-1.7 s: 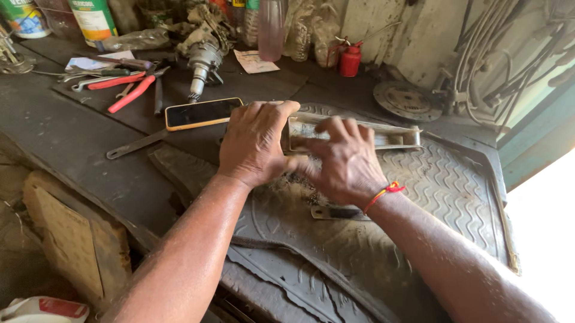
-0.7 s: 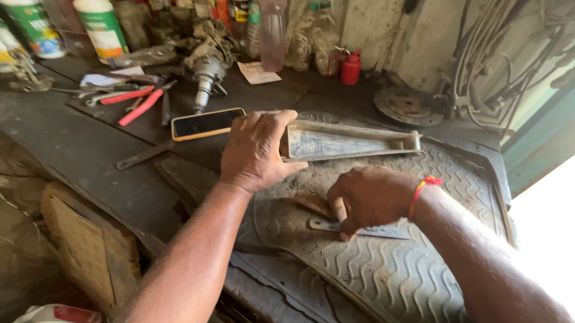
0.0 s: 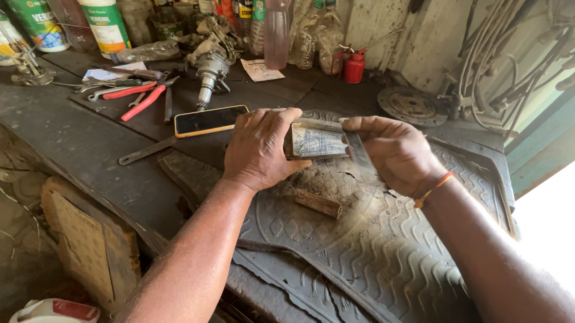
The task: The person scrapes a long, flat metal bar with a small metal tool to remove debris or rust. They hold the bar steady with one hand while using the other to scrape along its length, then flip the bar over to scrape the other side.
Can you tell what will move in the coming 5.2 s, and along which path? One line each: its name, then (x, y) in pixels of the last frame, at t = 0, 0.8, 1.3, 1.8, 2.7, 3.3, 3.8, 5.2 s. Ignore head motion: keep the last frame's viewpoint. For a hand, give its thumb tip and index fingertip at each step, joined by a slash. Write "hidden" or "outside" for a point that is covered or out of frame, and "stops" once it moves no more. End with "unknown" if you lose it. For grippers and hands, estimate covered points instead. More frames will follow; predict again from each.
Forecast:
long metal suspension arm: (327, 141) (312, 141) (313, 143) (311, 142) (311, 144) (311, 139) (315, 141) (311, 139)
flat steel scraper blade: (359, 154) (323, 127) (324, 134) (326, 138) (320, 142) (324, 149) (329, 130) (321, 141)
right hand: (363, 144)/(351, 128) (315, 134)/(313, 124) (314, 136)/(311, 128) (313, 145)/(309, 137) (314, 143)/(309, 134) (315, 147)/(313, 139) (318, 137)/(316, 129) (313, 147)/(314, 141)

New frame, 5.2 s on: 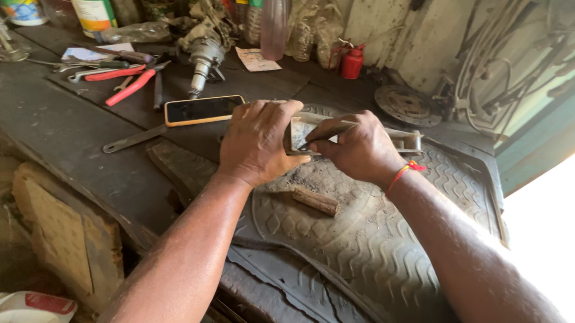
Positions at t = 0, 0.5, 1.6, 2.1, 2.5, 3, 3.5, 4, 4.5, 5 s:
long metal suspension arm: (312, 133) (317, 138) (317, 140) (319, 143) (320, 139) stops
flat steel scraper blade: (328, 135) (333, 118) (338, 110) (331, 112) (342, 105) (349, 108) (356, 136) (347, 136) (351, 131) (348, 127)
right hand: (314, 141)/(315, 136) (317, 131)/(317, 124) (315, 123)/(319, 123) (312, 130)/(315, 129) (318, 118)/(326, 121) (322, 122)/(325, 121) (329, 144)/(331, 135) (328, 144)/(328, 135) (329, 137)/(330, 131) (331, 134)/(332, 126)

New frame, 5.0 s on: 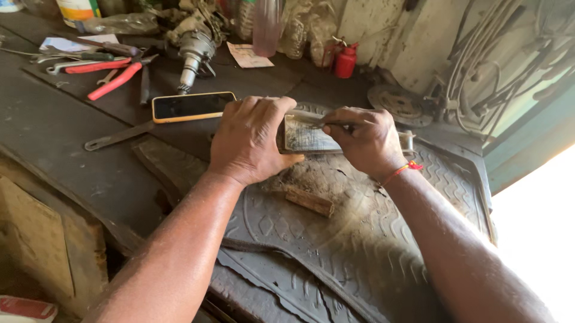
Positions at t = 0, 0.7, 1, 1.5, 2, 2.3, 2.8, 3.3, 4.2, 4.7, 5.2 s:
flat steel scraper blade: (343, 125) (339, 132) (343, 132) (358, 130) (364, 123) (360, 128) (355, 130) (355, 123) (386, 138) (368, 137) (379, 143)
right hand: (325, 131)/(327, 124) (324, 139)/(322, 132) (329, 137)/(328, 130) (339, 135)/(338, 129) (343, 134)/(342, 127) (344, 137)/(343, 131) (338, 136)/(336, 132) (341, 134)/(340, 127) (395, 129)/(399, 125) (374, 131)/(380, 130) (386, 132)/(391, 131)

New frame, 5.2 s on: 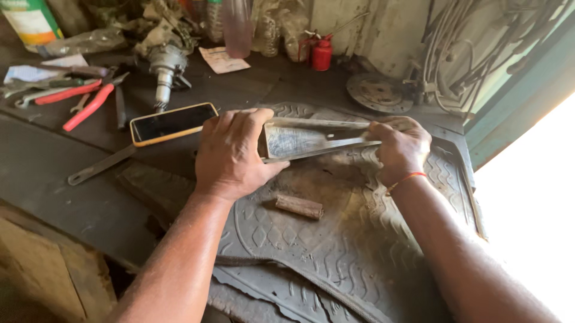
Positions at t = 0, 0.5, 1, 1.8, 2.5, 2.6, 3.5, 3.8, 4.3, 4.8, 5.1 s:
flat steel scraper blade: (364, 133) (348, 128) (348, 126) (358, 131) (343, 131) (346, 130) (336, 136) (374, 131) (377, 136) stops
left hand: (284, 161)/(268, 111) (286, 162)/(270, 111) (286, 163)/(271, 111) (283, 163)/(269, 112) (285, 163)/(271, 113) (285, 163)/(271, 112) (285, 165)/(268, 110) (285, 155)/(256, 106) (238, 110)/(217, 106) (180, 98)/(196, 111) (185, 100)/(203, 115)
right hand: (369, 121)/(374, 120) (354, 122)/(359, 119) (356, 124)/(359, 119) (364, 123)/(368, 119) (351, 126)/(354, 121) (352, 126)/(354, 122) (347, 126)/(351, 123) (377, 121)/(380, 119) (382, 121)/(386, 120) (391, 124)/(394, 124) (388, 124)/(392, 123)

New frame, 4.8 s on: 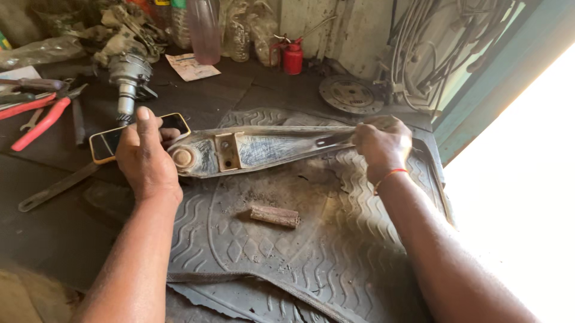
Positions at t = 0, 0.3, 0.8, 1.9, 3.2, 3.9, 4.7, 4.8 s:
long metal suspension arm: (274, 147) (275, 147) (270, 148) (267, 146) (268, 144) (267, 146) (259, 144) (263, 146)
flat steel scraper blade: (354, 137) (350, 137) (340, 138) (320, 135) (311, 138) (319, 137) (287, 150) (303, 149)
left hand: (140, 110)/(161, 122) (145, 112)/(169, 126) (149, 113)/(177, 132) (148, 109)/(176, 129) (150, 108)/(177, 129) (150, 108)/(176, 129) (160, 107)/(194, 136) (160, 106)/(194, 135)
right hand: (362, 125)/(366, 125) (360, 125)/(364, 124) (347, 124)/(350, 122) (316, 136)/(318, 130) (309, 139)/(310, 135) (316, 133)/(317, 129) (265, 144)/(262, 136) (276, 143)/(271, 136)

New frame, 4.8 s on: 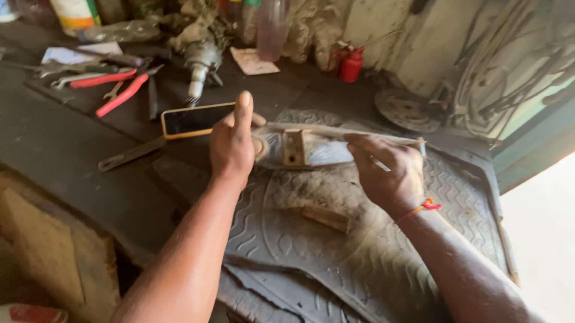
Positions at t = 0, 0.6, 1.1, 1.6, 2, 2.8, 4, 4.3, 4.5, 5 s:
flat steel scraper blade: (371, 158) (350, 151) (343, 145) (344, 153) (344, 152) (348, 150) (353, 141) (350, 139) (351, 137) (340, 155)
right hand: (344, 148)/(340, 140) (328, 152)/(322, 144) (328, 150)/(323, 141) (328, 151)/(323, 143) (326, 149)/(322, 141) (329, 151)/(326, 144) (330, 142)/(327, 135) (334, 141)/(332, 134) (331, 142)/(329, 135) (324, 157)/(314, 145)

